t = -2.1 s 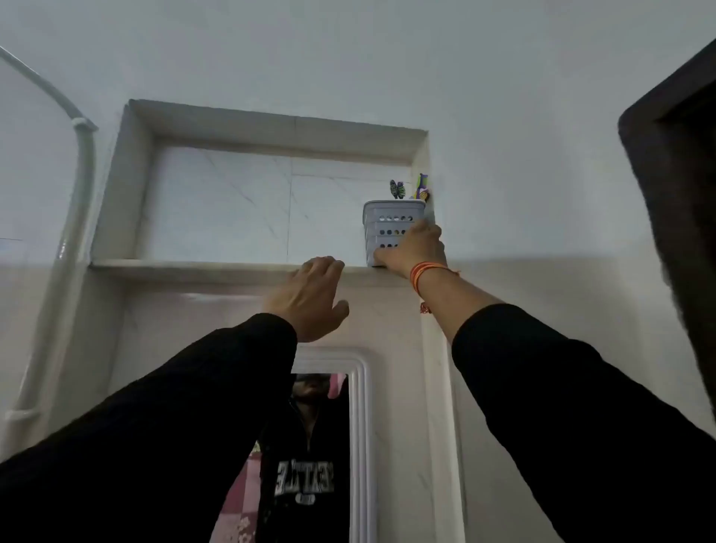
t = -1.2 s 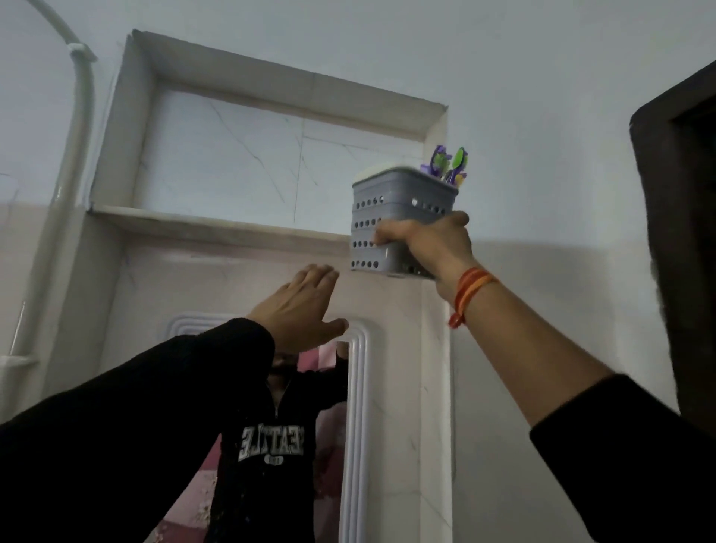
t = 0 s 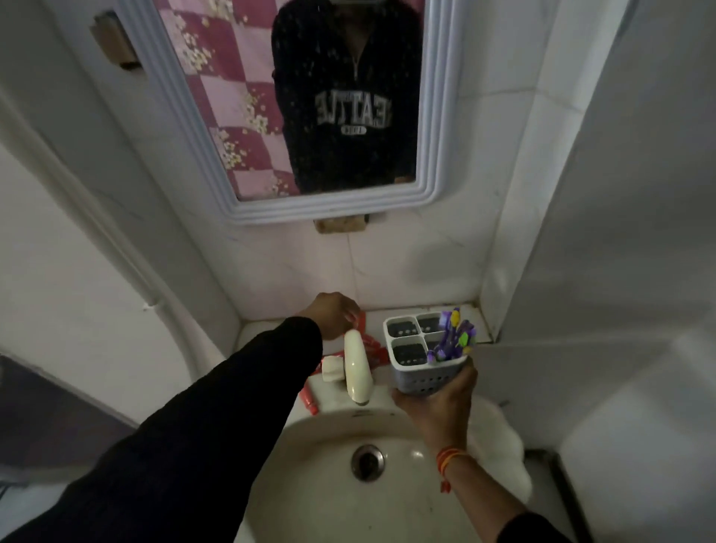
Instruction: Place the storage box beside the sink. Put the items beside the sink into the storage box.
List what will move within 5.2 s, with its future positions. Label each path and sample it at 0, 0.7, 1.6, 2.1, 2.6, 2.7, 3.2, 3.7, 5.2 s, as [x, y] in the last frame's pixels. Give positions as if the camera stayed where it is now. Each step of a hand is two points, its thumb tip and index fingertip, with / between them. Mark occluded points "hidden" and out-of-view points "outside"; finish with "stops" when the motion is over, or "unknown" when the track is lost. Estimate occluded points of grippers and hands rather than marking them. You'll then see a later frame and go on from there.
gray perforated storage box with toothbrushes: [425, 353] [415, 365] stops
small red toothpaste tube: [373, 344] [370, 329] [412, 318] hidden hidden hidden hidden [396, 370] [396, 370]
small red toothpaste tube: [378, 356] [378, 356] [378, 356] [373, 349] [369, 343] [374, 332] [421, 317] [428, 347] [428, 347]
small red toothpaste tube: [310, 373] [310, 373] [310, 373] [310, 373] [310, 373] [310, 373] [310, 373] [310, 373] [388, 304]
left hand: [346, 329]/[356, 325] [358, 333]/[359, 326] [421, 312]/[423, 312] [370, 355]/[373, 346] [376, 332]/[376, 329] [382, 319]/[382, 313] [422, 307]/[425, 299] [327, 343]/[335, 343] [387, 284]/[392, 281]
right hand: [389, 395]/[452, 354] [395, 403]/[437, 363] [405, 412]/[427, 372] [401, 406]/[424, 369] [402, 403]/[424, 370] [403, 402]/[424, 368] [406, 410]/[423, 370] stops

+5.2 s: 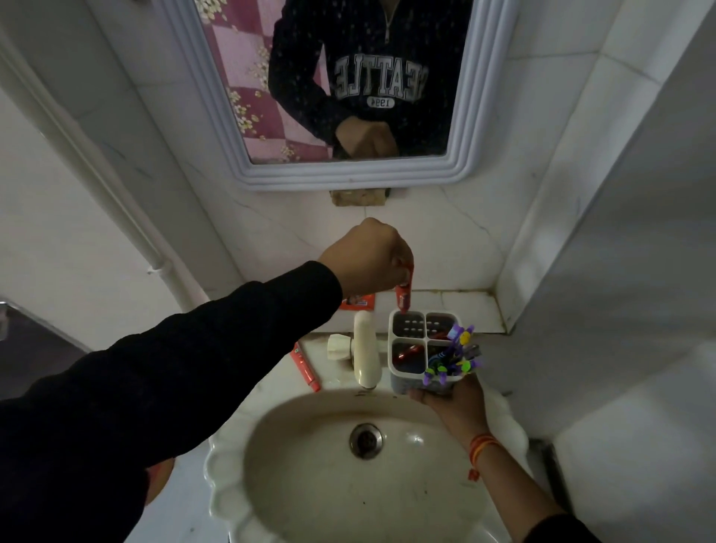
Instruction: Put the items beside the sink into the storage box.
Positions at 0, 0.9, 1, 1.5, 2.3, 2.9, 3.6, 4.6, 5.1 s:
small red toothpaste tube: [404, 287] [413, 327] [413, 327] [413, 327] [413, 327] hidden hidden hidden hidden
large orange-red toothpaste tube: [354, 302] [354, 302] [354, 302] [349, 285] [403, 254] [412, 311] stops
slim orange-red tube: [305, 368] [305, 368] [305, 368] [305, 368] [305, 368] [305, 368] [305, 368] [378, 287] [408, 359]
red and purple Colgate toothpaste tube: hidden hidden hidden [279, 314] [279, 314] [279, 314] [279, 314] [279, 314] [294, 313]
left hand: [405, 266]/[411, 263] [331, 298]/[338, 291] [329, 302]/[337, 289] [338, 295]/[336, 291] [405, 264]/[394, 269] [402, 311]/[399, 307] [284, 343]/[298, 339] [376, 275]/[380, 265] [417, 329]/[414, 322]

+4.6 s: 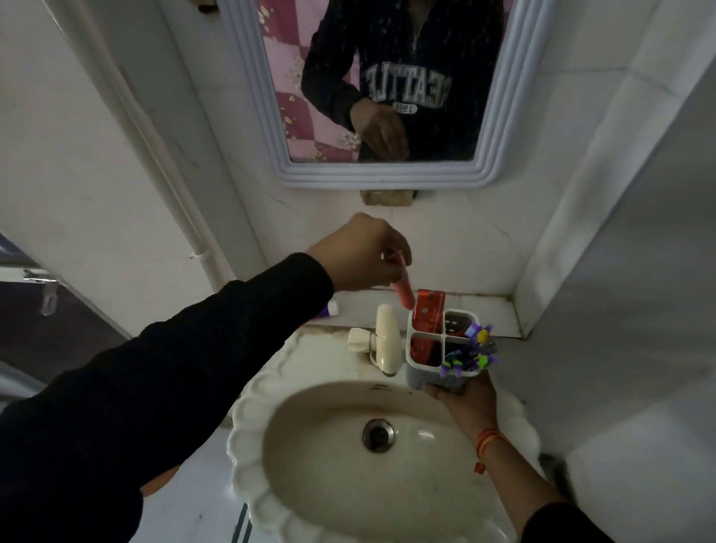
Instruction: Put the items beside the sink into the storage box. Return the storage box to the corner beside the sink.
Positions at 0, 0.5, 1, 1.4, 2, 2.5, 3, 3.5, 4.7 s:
gray perforated storage box with toothbrushes: [443, 348] [442, 351] [443, 348] [443, 347] [442, 350] [440, 351] [438, 349] [439, 349] [493, 298]
slim orange-red tube: [402, 281] [425, 355] stops
red and purple Colgate toothpaste tube: [323, 311] [324, 308] [324, 307] [331, 301] [429, 315] [441, 333] [430, 336] [427, 325] [427, 325]
left hand: [403, 268]/[406, 259] [437, 323]/[434, 316] [321, 317]/[319, 303] [335, 315]/[333, 297] [421, 320]/[440, 301] [447, 327]/[452, 319] [442, 332]/[441, 310] [439, 266]/[409, 287] [464, 239]/[454, 263]
right hand: [423, 392]/[446, 359] [424, 392]/[446, 362] [426, 388]/[445, 363] [424, 386]/[440, 361] [423, 390]/[445, 361] [421, 390]/[445, 361] [422, 389]/[446, 359] [430, 392]/[449, 355] [490, 328]/[514, 307]

